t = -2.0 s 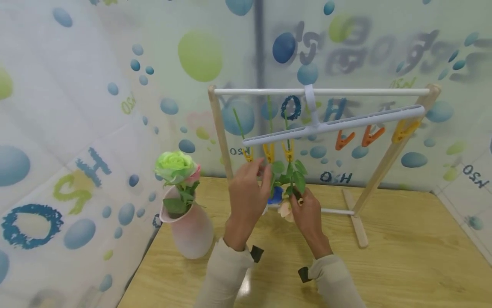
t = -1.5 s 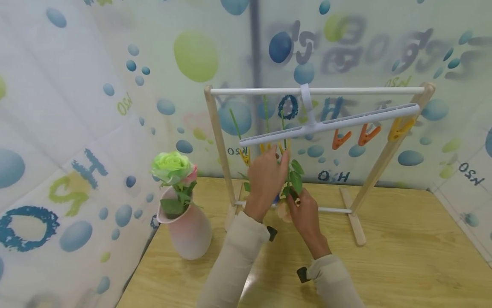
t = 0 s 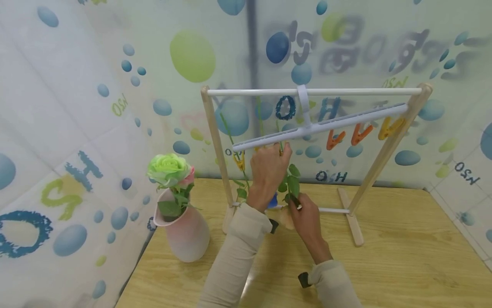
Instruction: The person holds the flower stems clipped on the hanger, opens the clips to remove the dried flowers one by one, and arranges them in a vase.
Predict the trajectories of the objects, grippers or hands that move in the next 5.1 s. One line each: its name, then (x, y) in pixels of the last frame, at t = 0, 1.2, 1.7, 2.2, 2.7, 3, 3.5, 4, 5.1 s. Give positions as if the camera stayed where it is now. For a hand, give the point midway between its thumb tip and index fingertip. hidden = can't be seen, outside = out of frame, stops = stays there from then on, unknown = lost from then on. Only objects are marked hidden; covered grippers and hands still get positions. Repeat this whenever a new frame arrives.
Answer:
peach rose: (286, 212) (300, 226) (304, 227) (305, 223) (326, 213) (323, 205) (318, 198) (323, 194) (302, 177)
left hand: (279, 152) (279, 154) (266, 155) (291, 212) (287, 225) (284, 231) (287, 233) (280, 221) (239, 190)
right hand: (286, 200) (295, 211) (299, 216) (304, 220) (306, 220) (303, 218) (302, 213) (316, 203) (294, 194)

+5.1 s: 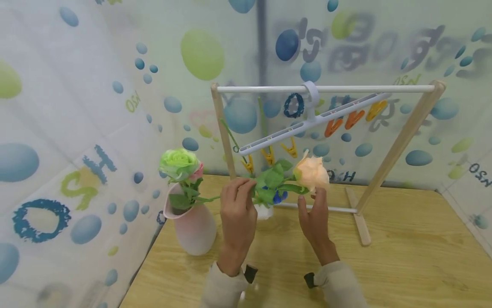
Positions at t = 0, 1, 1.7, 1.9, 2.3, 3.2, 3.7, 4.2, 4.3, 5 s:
peach rose: (309, 175) (250, 157) (217, 145) (206, 145) (190, 152) (195, 153) stops
blue rose: (277, 195) (277, 195) (271, 202) (273, 202) (275, 204) (274, 207) (277, 213) (284, 217) stops
left hand: (247, 186) (207, 183) (197, 188) (191, 190) (185, 196) (174, 190) (262, 183) (276, 170) (277, 170) (272, 166)
right hand: (301, 192) (271, 180) (269, 191) (268, 191) (271, 190) (271, 192) (273, 192) (276, 194) (277, 194) (283, 198)

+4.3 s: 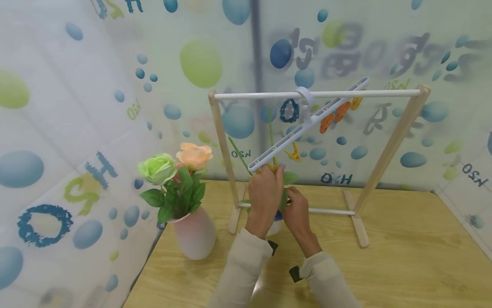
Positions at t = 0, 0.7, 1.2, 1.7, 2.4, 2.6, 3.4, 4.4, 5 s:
blue rose: (279, 215) (281, 215) (296, 228) (307, 236) (319, 221) (318, 221) (325, 199) (315, 188) (315, 178)
left hand: (273, 172) (269, 169) (268, 170) (263, 179) (285, 223) (288, 225) (290, 225) (284, 222) (277, 212)
right hand: (274, 196) (281, 201) (290, 212) (298, 217) (318, 216) (318, 216) (308, 212) (318, 199) (310, 199)

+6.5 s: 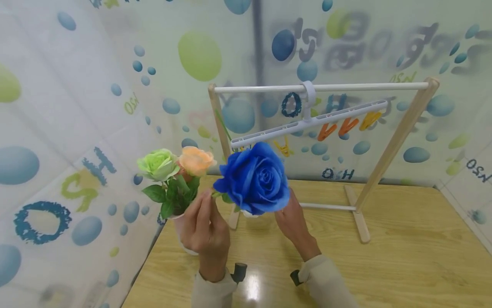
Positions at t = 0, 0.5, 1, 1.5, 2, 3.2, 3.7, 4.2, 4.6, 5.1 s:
blue rose: (254, 179) (221, 158) (202, 153) (189, 157) (183, 155) (164, 151) (149, 144) (159, 149) (172, 152) (146, 136)
white rose: (252, 214) (252, 214) (252, 214) (252, 211) (257, 221) (266, 226) (265, 227) (265, 230) (266, 232) (268, 232)
left hand: (208, 194) (195, 187) (188, 187) (186, 187) (183, 187) (175, 185) (170, 183) (174, 185) (178, 185) (168, 179)
right hand: (271, 190) (257, 191) (252, 194) (249, 193) (244, 192) (251, 198) stops

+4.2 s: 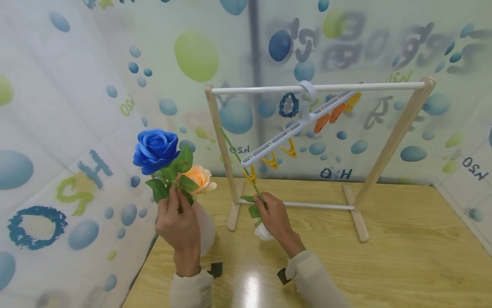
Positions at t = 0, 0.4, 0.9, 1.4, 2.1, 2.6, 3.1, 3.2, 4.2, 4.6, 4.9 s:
blue rose: (156, 151) (169, 154) (142, 138) (158, 151) (169, 164) (164, 184) stops
white rose: (264, 232) (264, 232) (265, 232) (266, 232) (265, 232) (265, 232) (264, 232) (264, 232) (280, 237) (300, 249) (315, 252)
left hand: (172, 188) (175, 187) (165, 182) (173, 190) (176, 207) (162, 205) (234, 183) (244, 178) (245, 174) (244, 171) (247, 185)
right hand: (250, 201) (250, 201) (251, 201) (251, 200) (251, 201) (252, 201) (253, 202) (253, 202) (265, 204) (284, 208) (290, 215)

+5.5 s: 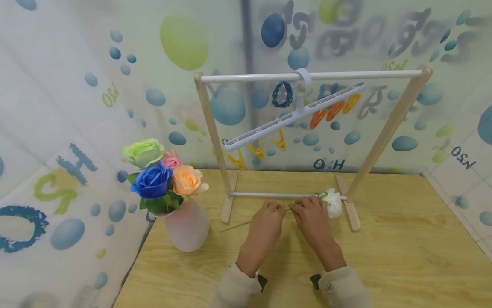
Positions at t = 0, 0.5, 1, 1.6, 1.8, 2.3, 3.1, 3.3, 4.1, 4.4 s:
white rose: (330, 203) (319, 181) (310, 166) (340, 195) (346, 208) (308, 184) (185, 168) (151, 163) (111, 130) (128, 153)
left hand: (279, 213) (281, 217) (273, 208) (266, 198) (264, 197) (237, 188) unknown
right hand: (287, 209) (283, 208) (302, 195) (348, 181) (363, 179) (362, 175) stops

